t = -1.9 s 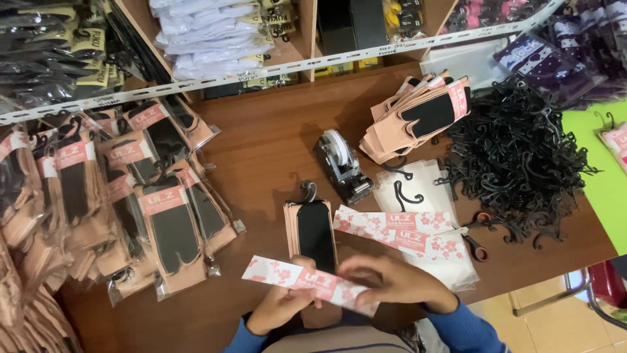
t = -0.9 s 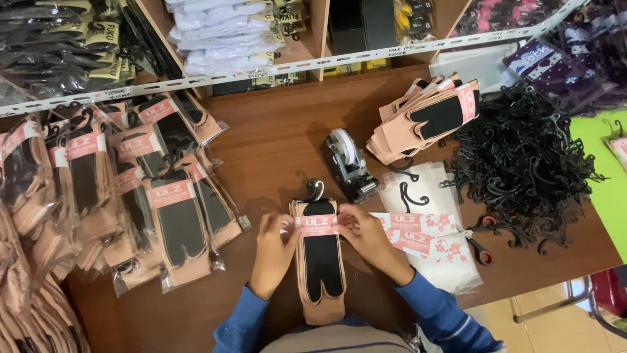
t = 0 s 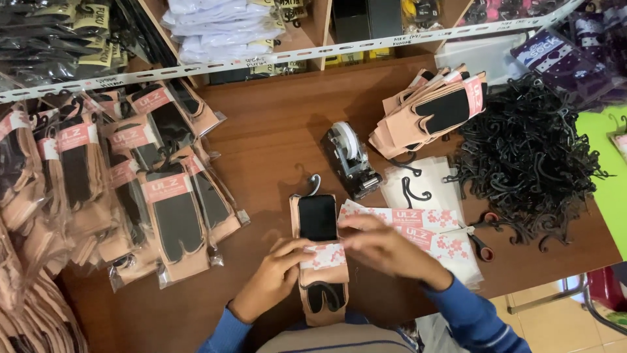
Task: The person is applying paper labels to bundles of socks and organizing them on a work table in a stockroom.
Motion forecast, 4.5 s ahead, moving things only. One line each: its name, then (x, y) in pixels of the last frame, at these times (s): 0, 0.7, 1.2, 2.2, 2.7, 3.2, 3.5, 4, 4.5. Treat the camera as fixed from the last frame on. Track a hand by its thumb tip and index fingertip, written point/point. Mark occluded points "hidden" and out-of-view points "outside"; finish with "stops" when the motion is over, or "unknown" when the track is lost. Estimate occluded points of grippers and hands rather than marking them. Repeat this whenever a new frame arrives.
pink floral paper label: (322, 257) (324, 257) (322, 257) (477, 86) (418, 69) (411, 74) (363, 83) (350, 90) (350, 90)
beige and black sock pair: (322, 277) (323, 280) (322, 280) (440, 113) (402, 108) (397, 110) (373, 116) (368, 118) (368, 118)
pink floral paper label: hidden hidden hidden hidden hidden hidden hidden (400, 222) (351, 261)
pile of labeled socks: (428, 112) (428, 112) (428, 112) (428, 112) (427, 102) (434, 100) (417, 97) (413, 104) (413, 104)
left hand: (297, 263)/(314, 258) (323, 269)/(312, 266) (323, 267)/(312, 263) (258, 225)/(267, 218) (259, 225)/(267, 218) (254, 221)/(261, 214) (259, 224)/(266, 214) (327, 223)/(326, 193) (344, 273)/(337, 223)
right hand: (359, 244)/(344, 239) (373, 197)/(374, 196) (331, 254)/(338, 235) (473, 95)/(504, 77) (399, 79)/(410, 56) (407, 85)/(442, 67) (377, 83)/(400, 59) (398, 225)/(394, 204) (347, 266)/(345, 253)

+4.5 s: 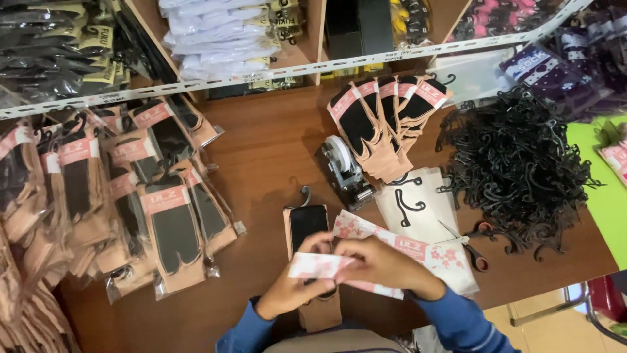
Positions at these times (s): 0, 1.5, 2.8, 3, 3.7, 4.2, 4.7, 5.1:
pink floral paper label: (343, 272) (311, 245) (319, 262) (317, 263) (358, 231) (389, 99) stops
beige and black sock pair: (313, 255) (314, 278) (317, 284) (317, 286) (357, 259) (393, 132) stops
pink floral paper label: hidden hidden hidden hidden hidden (399, 245) (404, 246) (361, 275)
left hand: (336, 283)/(329, 234) (287, 252)/(294, 245) (317, 275)/(308, 269) (317, 276)/(307, 268) (264, 232)/(278, 229) (297, 230)/(302, 213) (337, 249)/(321, 207) (336, 309)/(332, 238)
right hand: (339, 276)/(337, 264) (332, 252)/(325, 240) (361, 216)/(362, 220) (323, 257)/(319, 249) (378, 229)/(374, 226) (414, 251)/(412, 227) (419, 250)/(413, 241) (373, 265)/(367, 260)

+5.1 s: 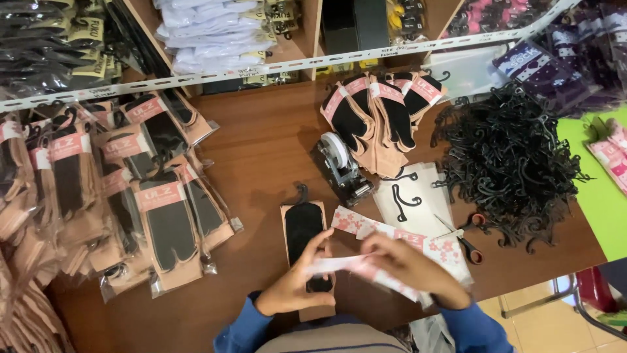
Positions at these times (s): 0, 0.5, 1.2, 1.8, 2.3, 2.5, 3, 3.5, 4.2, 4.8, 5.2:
pink floral paper label: (361, 269) (302, 222) (307, 227) (313, 260) (317, 262) (317, 263) (315, 263) (313, 258) (400, 91) (384, 93) (384, 93)
beige and black sock pair: (309, 253) (309, 253) (310, 263) (312, 279) (317, 282) (316, 283) (316, 284) (315, 279) (393, 125) (382, 129) (382, 129)
left hand: (337, 303)/(331, 233) (270, 227)/(266, 216) (292, 230)/(283, 210) (290, 268)/(308, 260) (313, 275)/(307, 269) (313, 274)/(309, 268) (314, 273)/(312, 263) (309, 267)/(306, 257) (269, 233)/(284, 225) (328, 234)/(323, 203) (340, 249)/(325, 207)
right hand: (373, 259)/(366, 254) (338, 223)/(330, 214) (324, 230)/(327, 206) (349, 254)/(329, 257) (361, 187)/(359, 190) (367, 203)/(366, 206) (326, 256)/(322, 251) (336, 263)/(324, 254) (417, 98)/(413, 85) (409, 243)/(407, 225) (411, 242)/(409, 233)

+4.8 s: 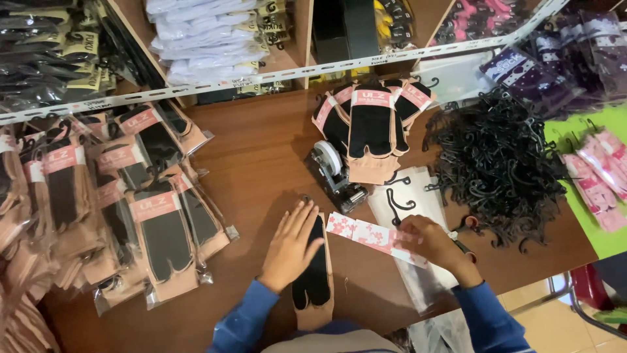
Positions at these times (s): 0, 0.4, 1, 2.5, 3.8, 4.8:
pink floral paper label: (390, 240) (390, 241) (316, 256) (314, 284) (307, 237) (313, 266)
beige and black sock pair: (312, 270) (312, 270) (312, 270) (312, 270) (311, 273) (315, 291)
left hand: (321, 239)/(316, 208) (334, 253)/(318, 212) (325, 261)/(329, 246) (310, 281)/(309, 273) (290, 240)/(282, 220) (312, 280)/(316, 264)
right hand: (402, 245)/(399, 228) (404, 244)/(402, 236) (329, 258)/(323, 247) (349, 291)/(338, 281) (324, 237)/(325, 215) (326, 281)/(321, 270)

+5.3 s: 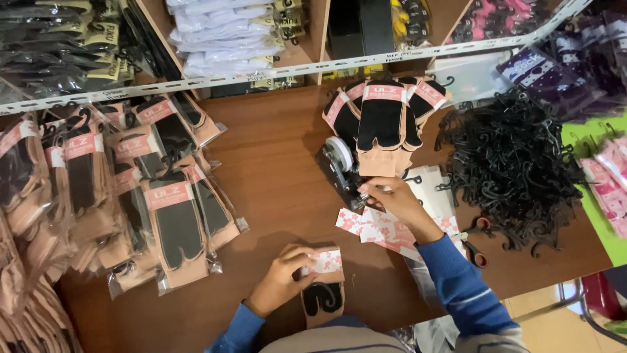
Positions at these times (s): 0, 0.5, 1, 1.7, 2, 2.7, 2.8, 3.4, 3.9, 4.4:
pink floral paper label: (322, 262) (322, 264) (322, 264) (291, 228) (370, 127) (383, 90) stops
beige and black sock pair: (322, 284) (322, 286) (323, 289) (307, 248) (380, 155) (384, 130) stops
stack of clear plastic bags: (427, 229) (427, 229) (427, 229) (427, 229) (427, 229) (427, 229) (427, 229) (440, 226) (442, 217) (445, 216)
left hand: (318, 275)/(316, 268) (319, 274)/(318, 263) (318, 275)/(313, 270) (287, 236)/(280, 223) (248, 261)/(239, 197) (279, 247)/(279, 226) (299, 245)/(299, 221) (326, 249)/(326, 226) (329, 247)/(329, 225) (378, 251)/(389, 233)
right hand: (366, 188)/(361, 191) (371, 209)/(374, 214) (333, 258)/(341, 224) (338, 254)/(336, 253) (418, 163)/(420, 155) (459, 182)/(460, 190) (449, 204)/(461, 202) (438, 206)/(449, 213) (452, 198)/(456, 188) (443, 205)/(449, 192)

